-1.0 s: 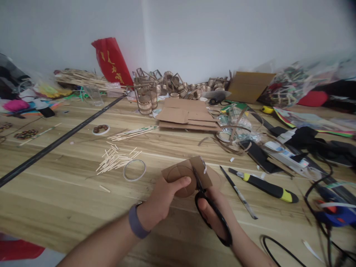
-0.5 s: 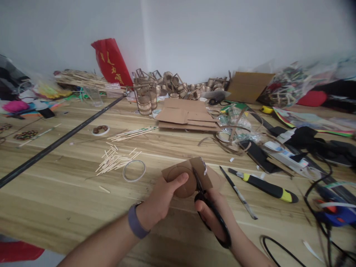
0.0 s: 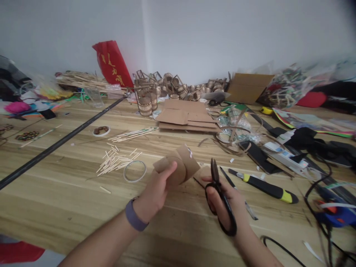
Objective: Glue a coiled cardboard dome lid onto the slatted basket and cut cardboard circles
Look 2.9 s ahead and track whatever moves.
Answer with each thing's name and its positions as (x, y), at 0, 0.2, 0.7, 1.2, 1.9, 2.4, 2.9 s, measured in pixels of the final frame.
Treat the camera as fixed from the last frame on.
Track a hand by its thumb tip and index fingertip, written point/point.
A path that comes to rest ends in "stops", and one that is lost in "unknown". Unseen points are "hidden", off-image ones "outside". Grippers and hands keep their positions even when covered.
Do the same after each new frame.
black scissors: (217, 190) (217, 189) (218, 192) (218, 186) (207, 195) stops
cardboard piece with drawn circle: (176, 165) (184, 176) (187, 181) (171, 163) (180, 171) (185, 177) (184, 178)
small cardboard offcut: hidden (204, 184) (209, 188) (202, 176) (213, 177) stops
left hand: (178, 161)/(178, 156) (190, 173)/(191, 167) (192, 177)/(192, 175) (175, 160)/(176, 157) (185, 169)/(185, 164) (192, 176)/(193, 173) (192, 176)/(191, 172)
right hand: (204, 184)/(202, 180) (204, 184)/(205, 184) (207, 187)/(208, 191) (205, 186)/(202, 184) (200, 195)/(195, 203) (204, 197)/(199, 207) (205, 195)/(203, 211)

